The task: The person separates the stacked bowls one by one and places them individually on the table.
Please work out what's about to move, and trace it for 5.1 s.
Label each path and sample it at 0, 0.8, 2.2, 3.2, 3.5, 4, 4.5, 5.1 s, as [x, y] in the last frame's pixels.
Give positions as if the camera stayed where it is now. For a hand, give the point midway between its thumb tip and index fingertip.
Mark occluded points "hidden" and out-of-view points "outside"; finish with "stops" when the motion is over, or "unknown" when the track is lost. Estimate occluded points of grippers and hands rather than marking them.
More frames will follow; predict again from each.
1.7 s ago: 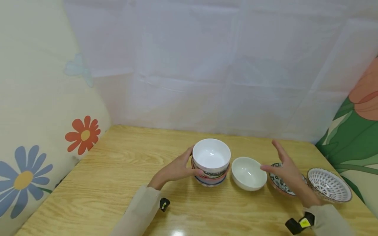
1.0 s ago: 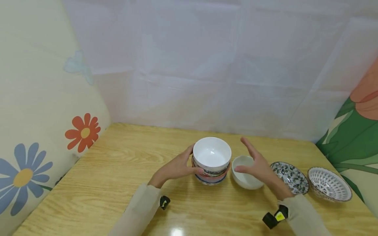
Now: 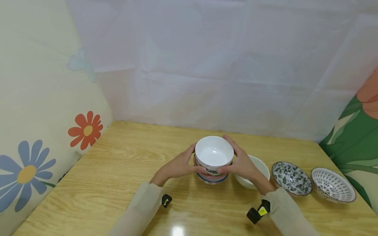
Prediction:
plain white bowl: [214, 153] [214, 153] [219, 147] [224, 162] [223, 177] [217, 197] [213, 209] [211, 211]
right hand: [213, 151] [212, 152] [217, 147] [223, 162] [223, 178] [217, 197] [213, 205] [210, 208]

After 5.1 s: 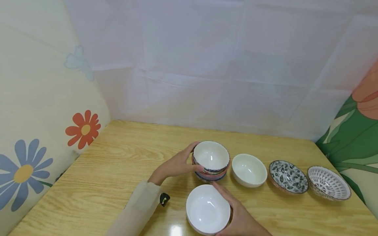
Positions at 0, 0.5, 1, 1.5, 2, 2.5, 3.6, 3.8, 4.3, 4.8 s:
right hand: [207, 206] [208, 207] [208, 206] [211, 204] [220, 197] [220, 179] [209, 159] stops

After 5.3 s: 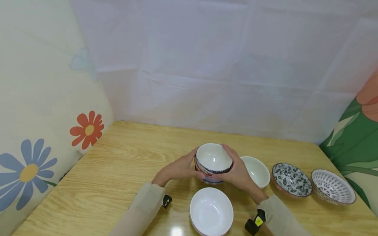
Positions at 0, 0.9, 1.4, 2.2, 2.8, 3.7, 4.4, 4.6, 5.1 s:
cream bowl with dark patterned rim: [214, 159] [227, 159] [240, 172] [257, 201] [263, 211] [264, 216] stops
right hand: [212, 160] [224, 161] [238, 174] [254, 201] [261, 207] [264, 212] stops

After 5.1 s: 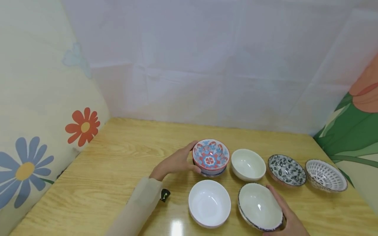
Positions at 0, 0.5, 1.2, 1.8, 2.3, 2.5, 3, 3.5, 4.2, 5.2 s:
red and blue floral bowl: [211, 156] [211, 156] [211, 156] [211, 156] [211, 155] [211, 155] [211, 155] [214, 152] [238, 150] [280, 171]
right hand: [259, 203] [264, 188] [233, 150] [218, 153] [212, 154] [211, 154] [211, 154] [214, 151] [238, 151] [281, 173]

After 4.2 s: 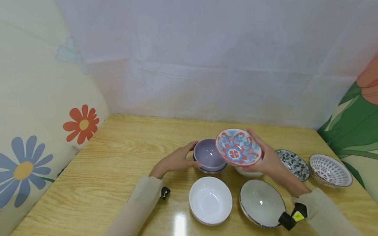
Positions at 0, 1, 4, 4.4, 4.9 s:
red and blue floral bowl: [239, 147] [284, 168] hidden [315, 204] [315, 204]
right hand: [239, 147] [284, 170] unknown

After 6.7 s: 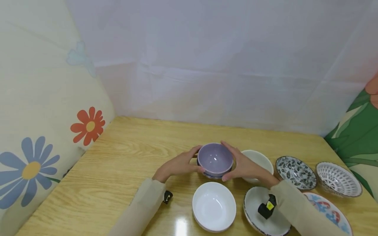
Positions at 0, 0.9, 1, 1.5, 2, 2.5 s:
purple bowl: [216, 159] [214, 160] [215, 159] [216, 156] [227, 152] [253, 151]
right hand: [215, 159] [211, 160] [212, 160] [214, 157] [224, 153] [248, 153]

